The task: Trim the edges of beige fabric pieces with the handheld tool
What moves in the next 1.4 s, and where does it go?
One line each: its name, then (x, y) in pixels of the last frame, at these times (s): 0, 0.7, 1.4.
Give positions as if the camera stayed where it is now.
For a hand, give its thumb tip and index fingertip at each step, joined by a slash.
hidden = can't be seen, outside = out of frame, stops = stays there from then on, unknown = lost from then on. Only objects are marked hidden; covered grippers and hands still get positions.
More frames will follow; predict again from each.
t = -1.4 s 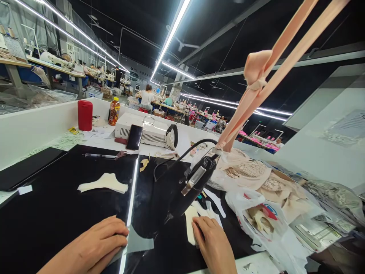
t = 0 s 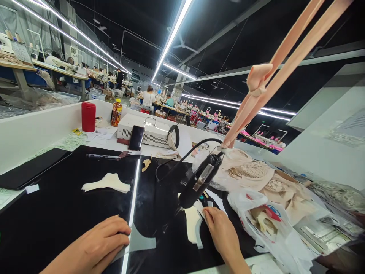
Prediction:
translucent gray fabric piece: (203, 215) (204, 216) (227, 214)
right hand: (201, 213)/(204, 213) (202, 210)/(204, 212) (237, 203)/(233, 205)

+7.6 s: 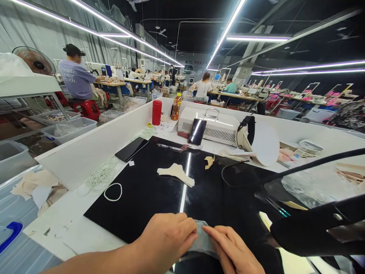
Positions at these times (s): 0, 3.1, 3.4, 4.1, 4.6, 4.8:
black handheld cutting tool: (325, 228) (325, 228) (325, 228) (330, 222) (282, 205) (282, 203)
translucent gray fabric piece: (201, 239) (200, 232) (206, 239) (209, 248) stops
left hand: (197, 234)/(191, 240) (206, 247)/(202, 241) (209, 258)/(200, 241) (214, 263)/(198, 249) (215, 268)/(200, 246) (217, 271)/(201, 245)

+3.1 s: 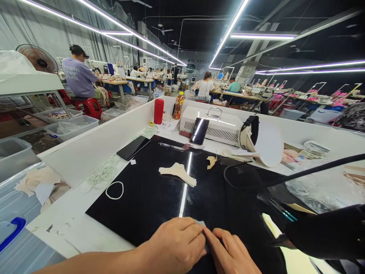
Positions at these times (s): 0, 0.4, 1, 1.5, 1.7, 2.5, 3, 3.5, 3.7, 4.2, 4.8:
black handheld cutting tool: (332, 234) (332, 234) (338, 227) (289, 208) (289, 206) (285, 203) (275, 201) (268, 199) (302, 208) outside outside
translucent gray fabric piece: (202, 232) (208, 239) (211, 249) stops
left hand: (208, 248)/(204, 241) (211, 258)/(201, 241) (216, 264)/(200, 249) (217, 269)/(202, 247) (219, 272)/(203, 246) (217, 272)/(201, 246) (217, 273)/(201, 245) (218, 270)/(203, 245) outside/(206, 247) outside/(207, 249) outside/(208, 249)

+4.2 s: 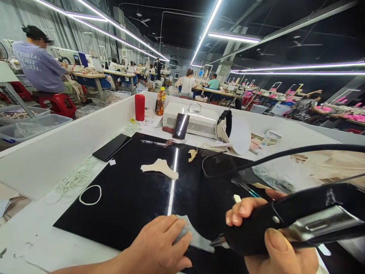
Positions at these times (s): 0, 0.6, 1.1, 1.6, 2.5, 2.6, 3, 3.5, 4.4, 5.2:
black handheld cutting tool: (302, 222) (305, 223) (295, 222) (299, 219) (303, 226) (300, 225) (297, 224) (234, 211) (220, 216) (220, 225)
translucent gray fabric piece: (191, 234) (192, 235) (195, 235) (184, 225) (184, 223) (183, 223) (190, 235) (170, 238) (168, 243) (170, 244)
left hand: (197, 264)/(188, 236) (192, 260)/(189, 237) (209, 273)/(202, 245) outside/(207, 245) outside/(207, 245) outside/(207, 245) (182, 261)/(187, 237) (159, 251)/(158, 248) (152, 256)/(160, 254) (153, 254)/(158, 252)
right hand: (267, 221)/(267, 195) (264, 221)/(270, 200) (258, 222)/(265, 201) (263, 218)/(269, 197) (262, 223)/(269, 204) (266, 223)/(272, 204) (252, 230)/(260, 208) (199, 219)/(209, 195) (187, 225)/(200, 196) (192, 236)/(202, 203)

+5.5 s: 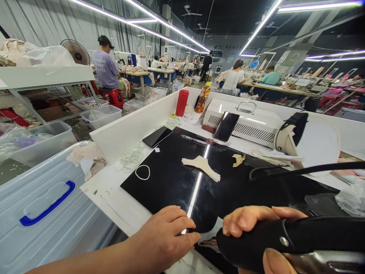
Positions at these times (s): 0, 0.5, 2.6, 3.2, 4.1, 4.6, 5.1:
black handheld cutting tool: (299, 246) (334, 244) hidden outside (338, 220) (340, 235) (337, 261)
translucent gray fabric piece: (211, 237) (220, 235) (220, 235) (212, 218) (211, 226) (211, 227) (212, 228)
left hand: (193, 239)/(201, 239) (204, 228)/(213, 221) (214, 267)/(227, 232) (199, 194)/(200, 199) (221, 269)/(227, 223) stops
right hand: (265, 237)/(277, 213) (307, 228)/(326, 211) unknown

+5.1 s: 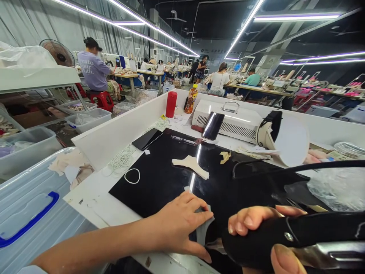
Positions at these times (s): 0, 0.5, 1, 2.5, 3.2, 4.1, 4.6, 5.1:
black handheld cutting tool: (301, 241) (314, 246) hidden (330, 234) (315, 235) (330, 241) (339, 240) outside
translucent gray fabric piece: (203, 226) (208, 223) (215, 231) (216, 226) (215, 226) (215, 226) (217, 229) (227, 236)
left hand: (213, 265)/(218, 221) (206, 239)/(211, 217) (208, 232)/(212, 238) (206, 251)/(216, 242) (207, 253)/(215, 243) (206, 258)/(218, 245) (207, 261)/(213, 246) (218, 260)/(228, 243)
right hand: (268, 231)/(279, 211) (279, 230)/(292, 213) unknown

